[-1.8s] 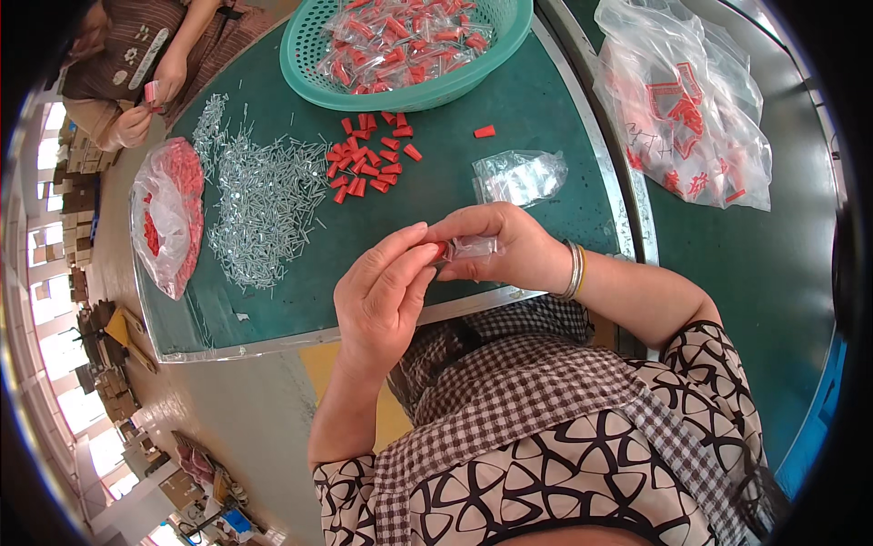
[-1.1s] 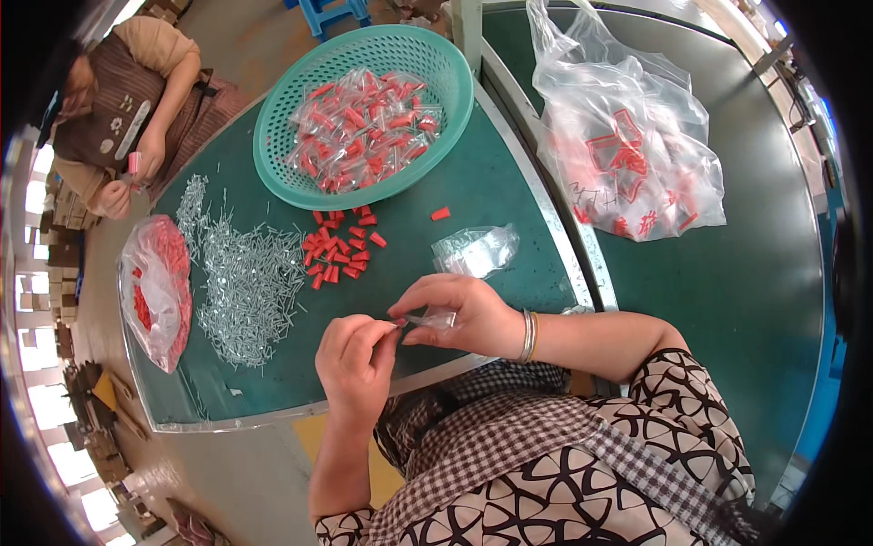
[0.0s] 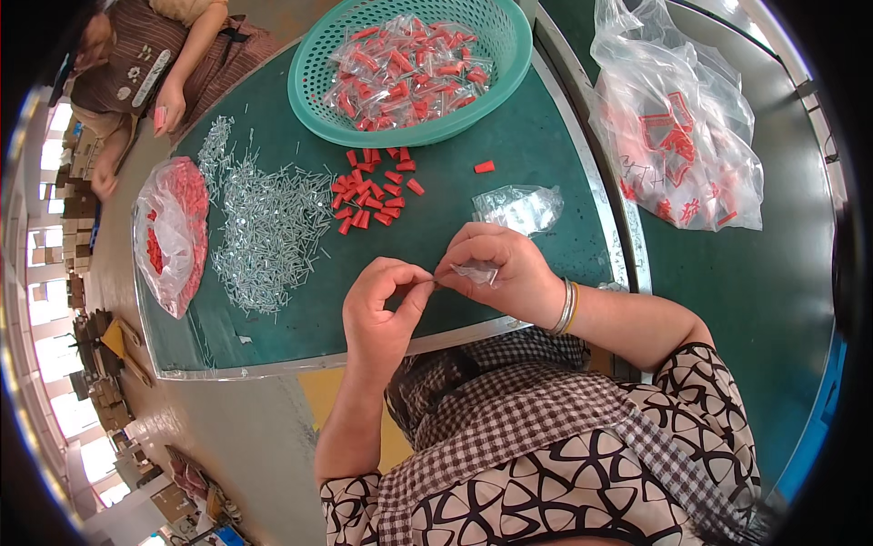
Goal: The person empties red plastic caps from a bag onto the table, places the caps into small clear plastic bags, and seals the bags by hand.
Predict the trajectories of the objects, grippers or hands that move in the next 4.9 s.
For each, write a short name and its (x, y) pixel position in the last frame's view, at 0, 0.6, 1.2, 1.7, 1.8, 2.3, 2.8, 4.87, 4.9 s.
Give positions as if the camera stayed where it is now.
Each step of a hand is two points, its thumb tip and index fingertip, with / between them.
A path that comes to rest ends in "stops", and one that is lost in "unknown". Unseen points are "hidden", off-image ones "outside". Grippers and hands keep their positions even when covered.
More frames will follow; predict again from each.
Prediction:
bunch of small clear plastic bags: (477, 273) (502, 271) (493, 244) (472, 265) (468, 266) (472, 243) (495, 263) (476, 259) (478, 260)
small clear zip bag: (435, 277) (457, 282) hidden hidden hidden hidden hidden hidden hidden
left hand: (428, 285)/(424, 279) (454, 288)/(449, 284) (363, 140)/(353, 124) (430, 251)/(431, 243) (417, 253)/(420, 246) (399, 261)/(405, 262) (498, 301)/(503, 288) (418, 278)/(417, 273) (419, 278)/(415, 272)
right hand: (449, 285)/(450, 274) (470, 286)/(471, 279) (487, 193)/(446, 213) (462, 231)/(430, 234) (458, 240)/(429, 240) (457, 248)/(438, 240) (483, 211)/(474, 226) (447, 272)/(441, 279) (446, 273)/(442, 279)

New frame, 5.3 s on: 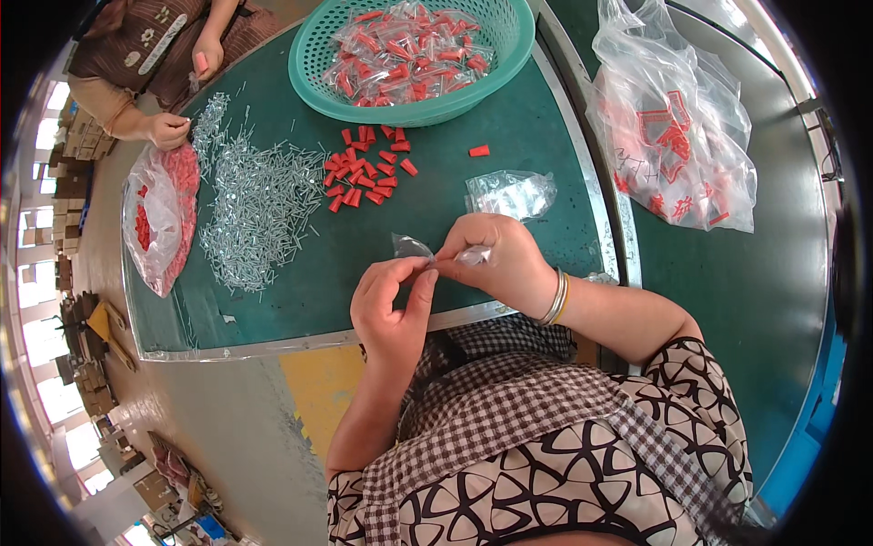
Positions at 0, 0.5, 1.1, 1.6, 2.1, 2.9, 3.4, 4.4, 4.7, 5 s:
bunch of small clear plastic bags: (473, 255) (469, 263) (456, 290) (459, 290) (454, 292) (457, 297) (463, 267) (470, 263) stops
small clear zip bag: (415, 251) (420, 249) (425, 268) (430, 280) (426, 280) (427, 287) (435, 269) stops
left hand: (430, 272)/(421, 264) (422, 267)/(419, 262) (409, 274)/(408, 276) (421, 280)/(420, 278) (425, 272)/(414, 252) (429, 282)/(411, 237) (408, 280)/(391, 234) (306, 221)/(303, 220) (311, 226)/(306, 222) (302, 219)/(301, 218)
right hand: (443, 266)/(445, 259) (447, 268)/(451, 260) (440, 297)/(407, 254) (445, 305)/(424, 266) (445, 296)/(419, 267) (438, 309)/(417, 274) (435, 296)/(421, 260) stops

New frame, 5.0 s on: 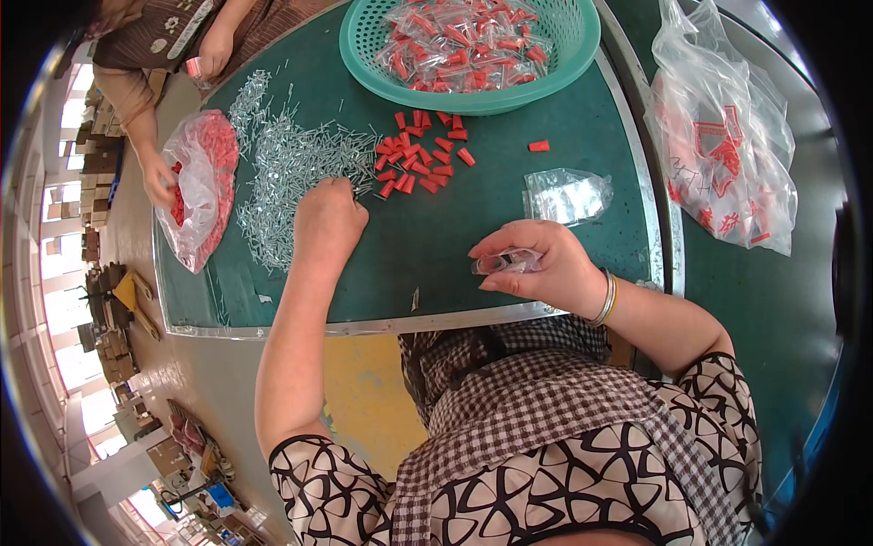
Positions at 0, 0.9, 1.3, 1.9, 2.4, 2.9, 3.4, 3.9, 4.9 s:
bunch of small clear plastic bags: (524, 259) (519, 257) (524, 256) (520, 272) (524, 279) (532, 269) (524, 268) (527, 261) (529, 258)
small clear zip bag: (490, 263) (485, 259) (487, 260) (490, 270) (491, 269) (496, 267) (492, 268) (494, 261) (506, 256)
left hand: (347, 202)/(346, 200) (383, 222)/(383, 214) (472, 271)/(468, 255) (468, 290)/(485, 279) (483, 287)/(489, 271) (398, 190)/(397, 180) (400, 118)/(396, 119) (422, 128)/(425, 112) (502, 257)/(492, 239)
right hand: (489, 290)/(478, 258) (487, 285)/(474, 247) (487, 291)/(470, 246) (489, 312)/(471, 256) (485, 304)/(478, 257) (494, 297)/(482, 255) (492, 298)/(478, 259) (494, 289)/(481, 249) (488, 284)/(479, 241)

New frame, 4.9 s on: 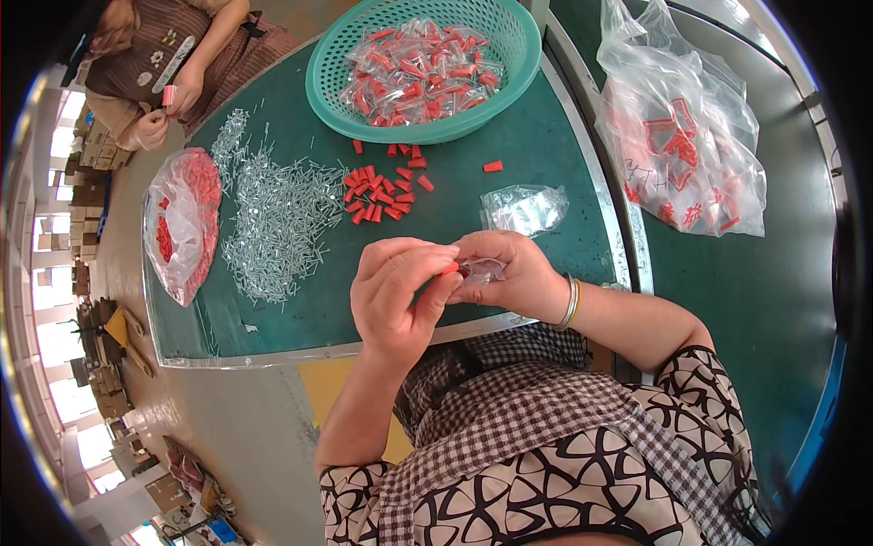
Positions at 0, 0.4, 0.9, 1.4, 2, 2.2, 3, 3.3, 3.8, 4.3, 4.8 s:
bunch of small clear plastic bags: (488, 272) (484, 265) (484, 267) (483, 273) (484, 270) (484, 271) (482, 267) (486, 256) (484, 253) (484, 250) (489, 257)
small clear zip bag: (467, 272) (458, 271) (443, 271) (441, 276) (439, 278) (443, 281) (440, 278) (436, 271) (441, 266) (437, 265) (442, 272)
left hand: (458, 272)/(446, 256) (451, 293)/(448, 274) (433, 274)/(434, 264) (434, 277)/(431, 267) (427, 279)/(425, 274) (432, 279)/(430, 275) (431, 277)/(427, 274) (428, 275)/(424, 276) (437, 270)/(431, 267) stops
right hand: (451, 299)/(441, 260) (450, 297)/(432, 261) (452, 282)/(446, 258) (452, 279)/(455, 268) (455, 279)/(457, 269) (456, 281)/(456, 272) (456, 279)/(454, 269) (455, 274)/(455, 265) (455, 266)/(458, 259) stops

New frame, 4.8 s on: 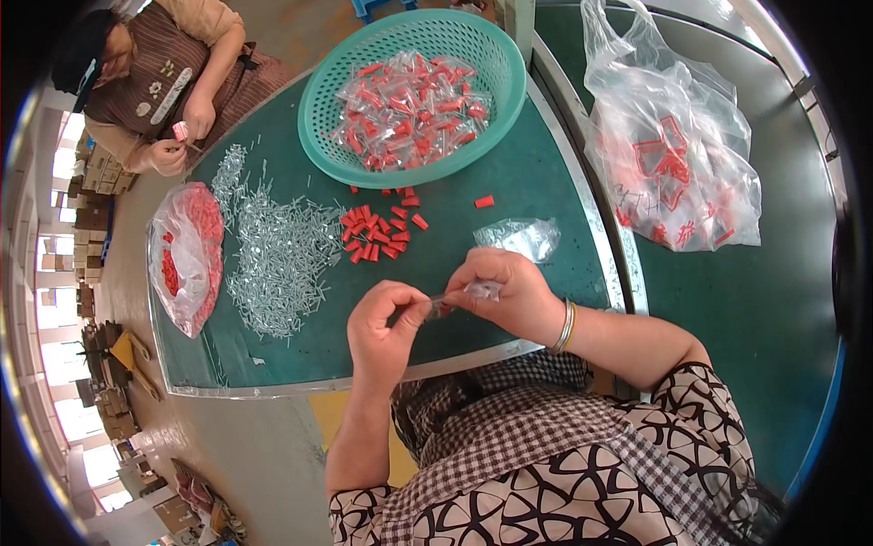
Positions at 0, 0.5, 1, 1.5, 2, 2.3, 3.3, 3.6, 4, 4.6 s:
bunch of small clear plastic bags: (483, 291) (490, 269) (482, 284) (473, 292) (466, 300) (479, 289) (482, 330) (482, 314) (495, 311) (501, 320)
left hand: (431, 304)/(422, 304) (422, 288)/(419, 283) (403, 255)/(389, 238) (458, 296)/(456, 294) (449, 299)/(451, 287) (468, 312)/(460, 293) (443, 238)/(437, 229) (453, 332)/(457, 329) (494, 321)/(494, 319) (401, 306)/(413, 308)
right hand: (454, 302)/(456, 293) (457, 264)/(453, 276) (470, 232)/(433, 275) (461, 259)/(442, 270) (457, 270)/(442, 271) (462, 263)/(444, 271) (467, 319)/(449, 308) (466, 308)/(459, 294) (466, 295)/(472, 288) (460, 286)/(490, 317)

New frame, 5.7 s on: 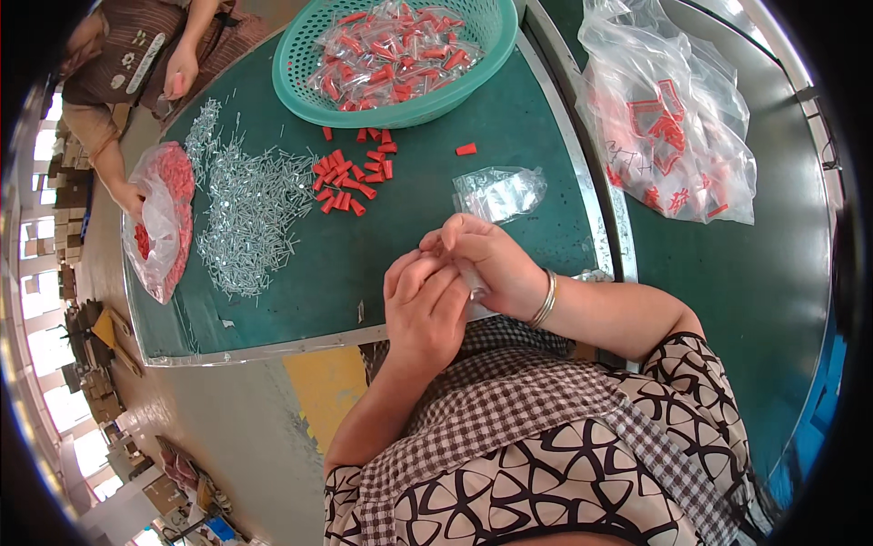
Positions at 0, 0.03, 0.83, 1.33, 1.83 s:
small clear zip bag: hidden hidden (466, 314) (455, 287) (382, 258)
left hand: (459, 293)/(465, 277) (456, 296)/(463, 281) (460, 306)/(456, 303) (451, 286)/(454, 275) (389, 266)/(389, 268)
right hand: (448, 244)/(453, 243) (448, 245)/(452, 243) (448, 252)/(447, 260) (436, 234)/(426, 259) (428, 240)/(409, 240)

